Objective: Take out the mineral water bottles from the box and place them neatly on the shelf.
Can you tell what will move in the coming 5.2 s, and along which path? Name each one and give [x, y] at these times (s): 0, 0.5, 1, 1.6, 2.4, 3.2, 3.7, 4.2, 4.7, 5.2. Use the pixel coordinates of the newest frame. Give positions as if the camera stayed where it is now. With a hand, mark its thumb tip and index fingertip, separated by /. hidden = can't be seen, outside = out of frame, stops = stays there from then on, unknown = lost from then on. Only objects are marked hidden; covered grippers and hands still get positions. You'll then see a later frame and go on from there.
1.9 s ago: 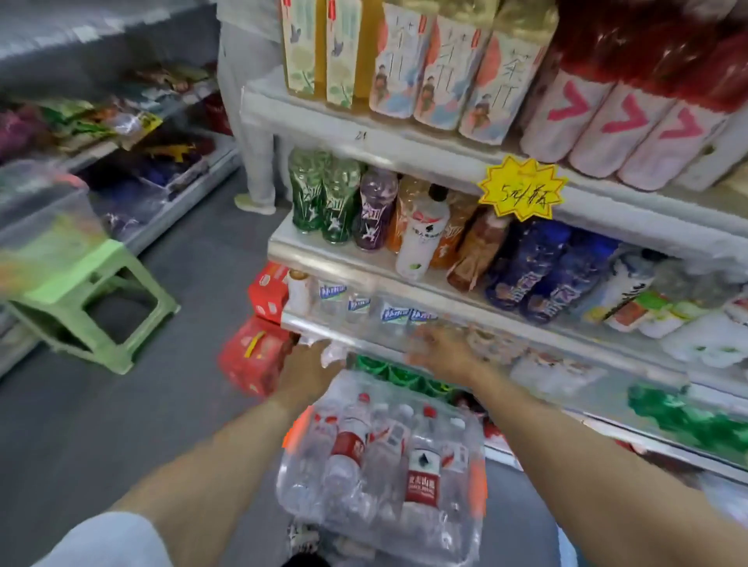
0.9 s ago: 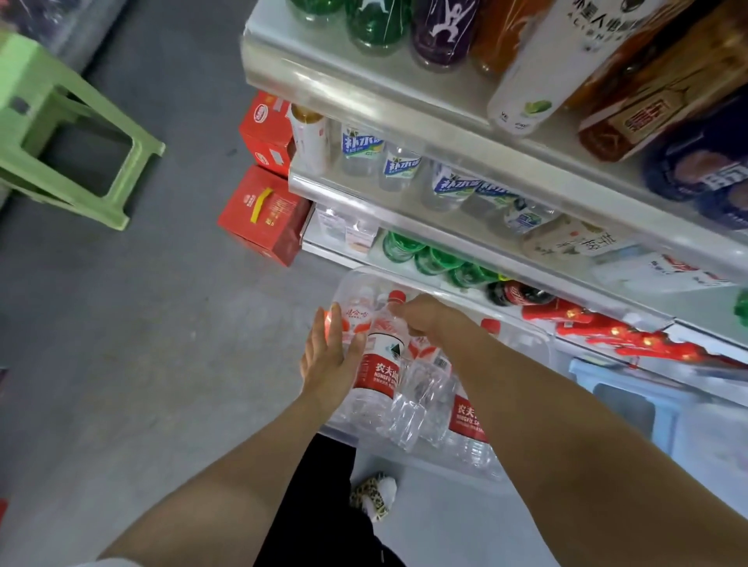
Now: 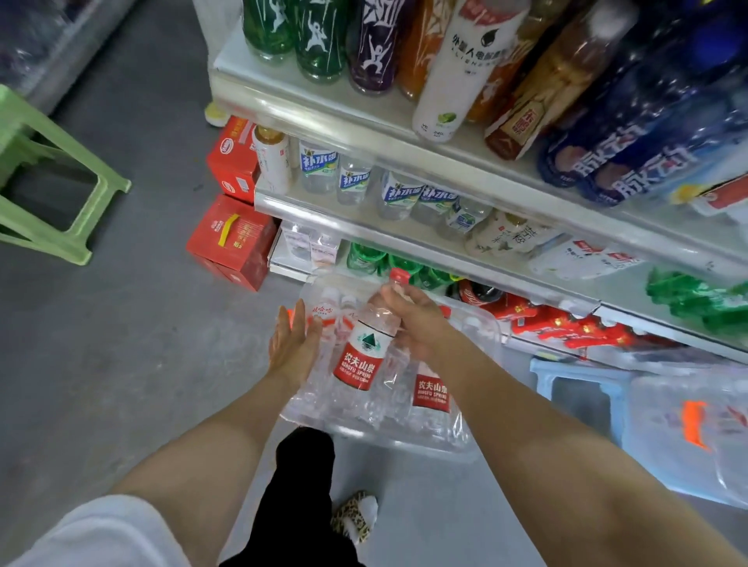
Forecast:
red-capped Nongfu Spring water bottle: [365, 348] [533, 319] hidden hidden hidden hidden hidden hidden hidden hidden
left hand: [317, 316]/[299, 300] [472, 301]/[432, 263] unknown
right hand: [378, 290]/[392, 286] [566, 226]/[576, 203] unknown

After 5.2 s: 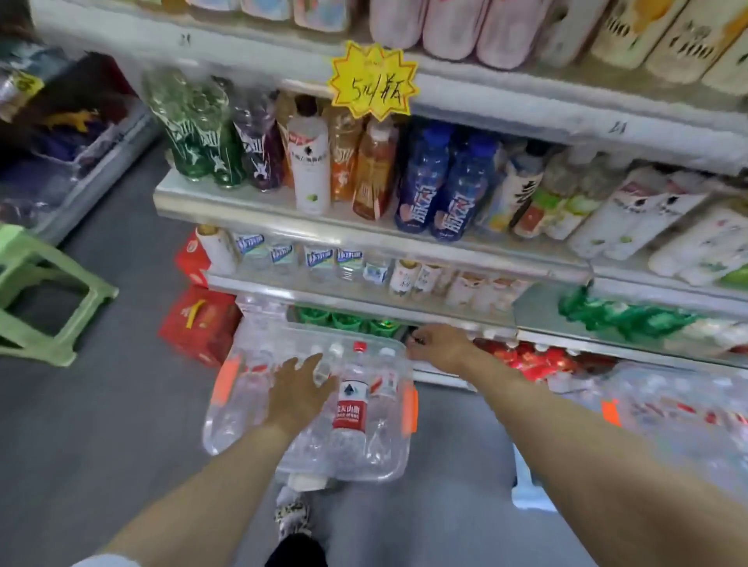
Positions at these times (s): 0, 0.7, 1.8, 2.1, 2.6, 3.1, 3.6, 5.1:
red-capped Nongfu Spring water bottle: [351, 403] [351, 403] [365, 402] [404, 368] outside hidden hidden outside
left hand: [338, 375]/[319, 357] [305, 405]/[299, 382] [311, 413]/[298, 394] [356, 375]/[348, 358] [467, 32]/[464, 2] unknown
right hand: [405, 351]/[417, 349] [344, 357]/[369, 358] [372, 367]/[380, 358] [405, 325]/[414, 310] outside unknown

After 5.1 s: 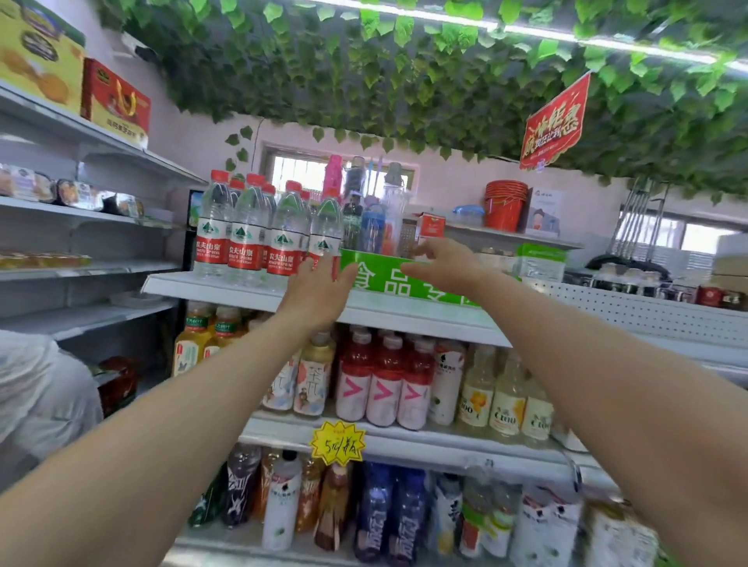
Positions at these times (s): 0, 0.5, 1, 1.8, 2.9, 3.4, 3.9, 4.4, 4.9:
white-capped Wahaha water bottle: hidden hidden outside outside outside outside [398, 312] [385, 246] [368, 245]
left hand: [352, 264]/[327, 252] [392, 441]/[362, 416] outside outside outside outside [375, 318]/[383, 300] [371, 250]/[375, 251] [371, 249]/[354, 246]
right hand: [400, 267]/[413, 254] [426, 457]/[433, 410] outside outside outside outside/[363, 558] [398, 267]/[405, 259] [383, 209]/[391, 200] [365, 217]/[373, 211]

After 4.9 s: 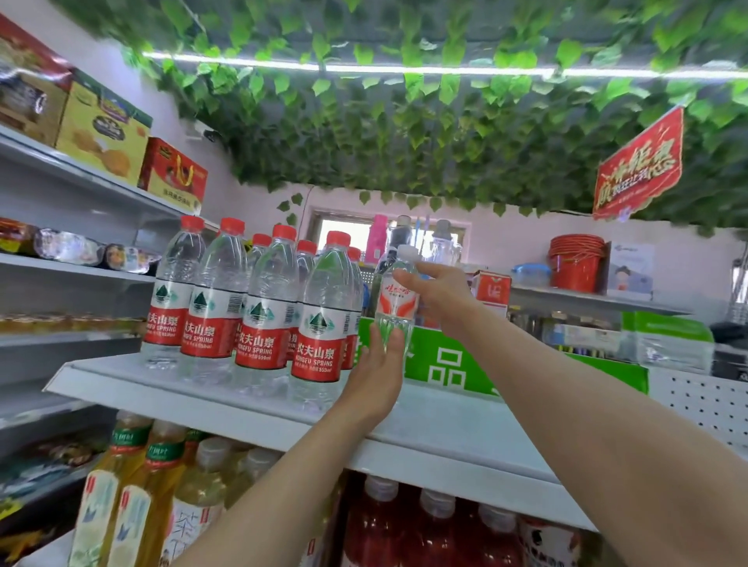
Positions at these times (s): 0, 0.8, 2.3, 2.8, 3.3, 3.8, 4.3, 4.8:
left hand: [398, 326]/[376, 318] [395, 330]/[370, 321] outside unknown
right hand: [392, 275]/[406, 267] [385, 275]/[403, 265] outside outside unknown

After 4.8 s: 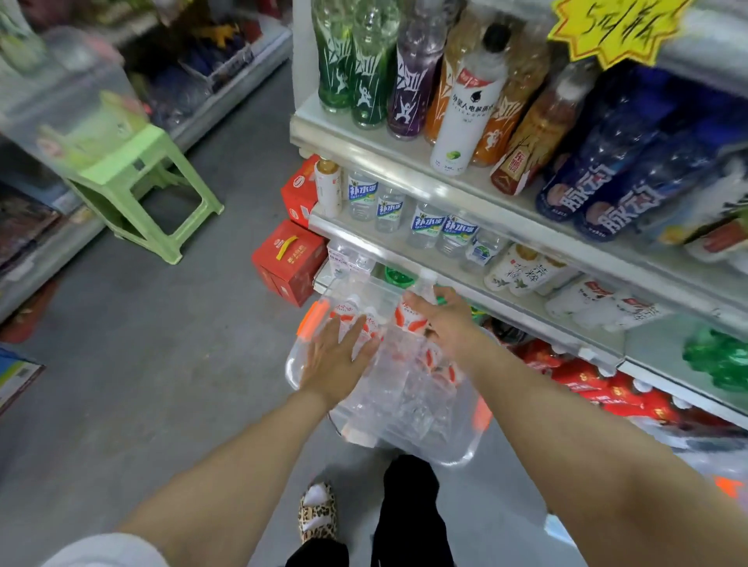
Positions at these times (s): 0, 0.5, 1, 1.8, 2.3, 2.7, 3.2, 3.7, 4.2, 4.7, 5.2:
white-capped Wahaha water bottle: [403, 339] outside hidden hidden hidden hidden hidden hidden hidden hidden hidden
white-capped Wahaha water bottle: hidden hidden hidden hidden hidden hidden hidden [435, 387] [435, 387] [435, 387] [415, 380]
left hand: [377, 339]/[364, 315] outside unknown
right hand: [402, 291]/[425, 291] outside unknown

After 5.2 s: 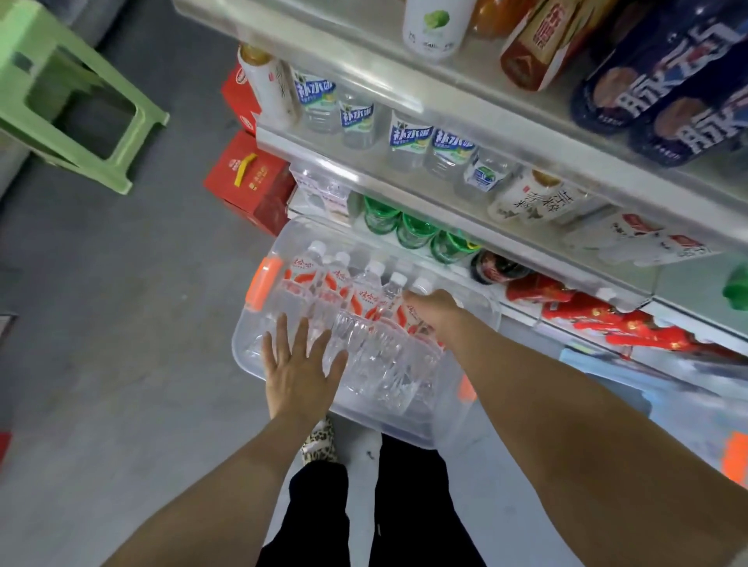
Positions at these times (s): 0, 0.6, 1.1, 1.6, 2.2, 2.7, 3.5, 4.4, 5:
white-capped Wahaha water bottle: [396, 341] [379, 335] [401, 338] hidden hidden hidden hidden hidden hidden
left hand: [341, 349]/[326, 328] [341, 350]/[324, 324] [341, 320]/[322, 275] unknown
right hand: [404, 288]/[422, 308] [383, 294]/[401, 292] [412, 301]/[437, 264] unknown

